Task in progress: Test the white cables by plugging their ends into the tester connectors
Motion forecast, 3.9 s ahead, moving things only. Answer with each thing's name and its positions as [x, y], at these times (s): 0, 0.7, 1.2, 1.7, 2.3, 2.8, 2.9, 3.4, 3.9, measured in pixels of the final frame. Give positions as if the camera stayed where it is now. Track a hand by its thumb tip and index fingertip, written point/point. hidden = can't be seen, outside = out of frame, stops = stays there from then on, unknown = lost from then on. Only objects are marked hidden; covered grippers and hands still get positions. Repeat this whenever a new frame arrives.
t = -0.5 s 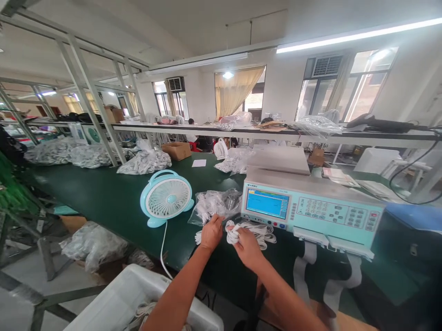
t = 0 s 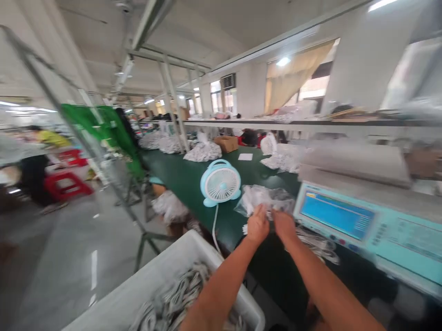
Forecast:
coiled white cable: [247, 229] [275, 309] outside outside outside outside outside outside outside
left hand: [264, 220]/[266, 204] [270, 241]/[275, 227] outside outside outside outside outside outside outside
right hand: [276, 216]/[270, 213] [274, 243]/[270, 232] outside outside outside outside outside outside outside

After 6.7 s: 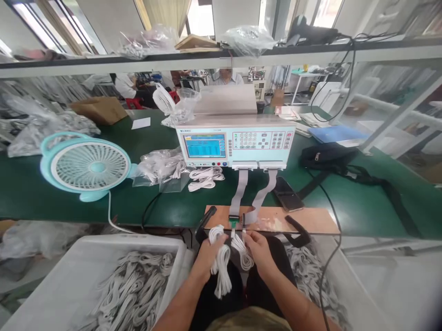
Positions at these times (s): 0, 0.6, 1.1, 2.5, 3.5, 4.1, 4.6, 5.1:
coiled white cable: [242, 251] [280, 273] hidden hidden hidden hidden hidden hidden
coiled white cable: [222, 273] [238, 290] [262, 285] [244, 251] stops
coiled white cable: [215, 237] [228, 253] [232, 262] [225, 243] hidden [223, 238] [223, 237] [224, 233]
left hand: [226, 235]/[227, 238] [240, 255]/[239, 262] [245, 266]/[245, 265] [239, 242]/[237, 242] unknown
right hand: [243, 233]/[242, 240] [283, 260]/[285, 266] [255, 268]/[251, 257] [247, 238]/[245, 243] [245, 232]/[244, 239] [245, 233]/[244, 240] [244, 233]/[241, 236] [242, 235]/[239, 235]

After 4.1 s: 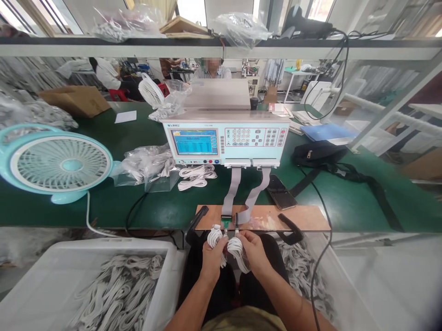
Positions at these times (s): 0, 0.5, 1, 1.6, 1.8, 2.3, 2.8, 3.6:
coiled white cable: [238, 253] [237, 251] [235, 252] [249, 272] hidden hidden hidden hidden
coiled white cable: [215, 239] [215, 238] [216, 234] [225, 253] [233, 271] [241, 282] [238, 261] [236, 254]
left hand: [228, 236]/[225, 241] [228, 235]/[227, 234] [229, 231]/[228, 229] [236, 251]/[238, 254] [245, 270]/[243, 273] [247, 271]/[247, 252] [242, 253]/[238, 255] [230, 243]/[233, 246]
right hand: [238, 233]/[238, 240] [237, 233]/[234, 236] [235, 236]/[232, 236] [253, 251]/[255, 259] [287, 260]/[287, 258] [252, 269]/[251, 281] [242, 244]/[239, 249] [238, 237]/[238, 244]

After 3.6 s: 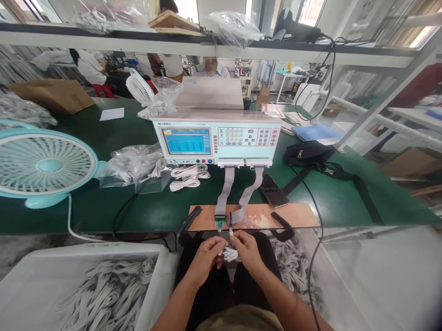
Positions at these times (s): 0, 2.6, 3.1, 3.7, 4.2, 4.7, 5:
coiled white cable: hidden hidden hidden [86, 290] [213, 245] [230, 268] [237, 263]
coiled white cable: hidden hidden hidden [101, 314] [203, 278] [216, 307] [216, 300]
left hand: [224, 243]/[226, 246] outside/[100, 330] [109, 310]/[109, 313] [105, 289]/[107, 279] [220, 248]/[223, 237] [238, 268]/[233, 251] [238, 270]/[235, 249]

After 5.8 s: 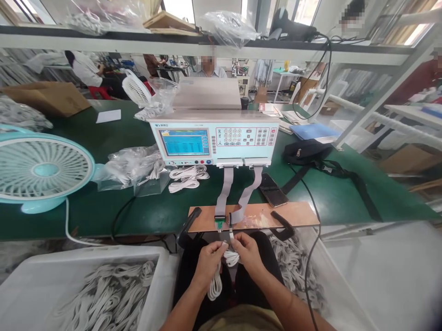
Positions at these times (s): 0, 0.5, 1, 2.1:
coiled white cable: [215, 284] [206, 282] [203, 278] [218, 273]
left hand: [228, 244]/[230, 248] [226, 243]/[228, 250] [226, 243]/[225, 256] [221, 235]/[226, 237]

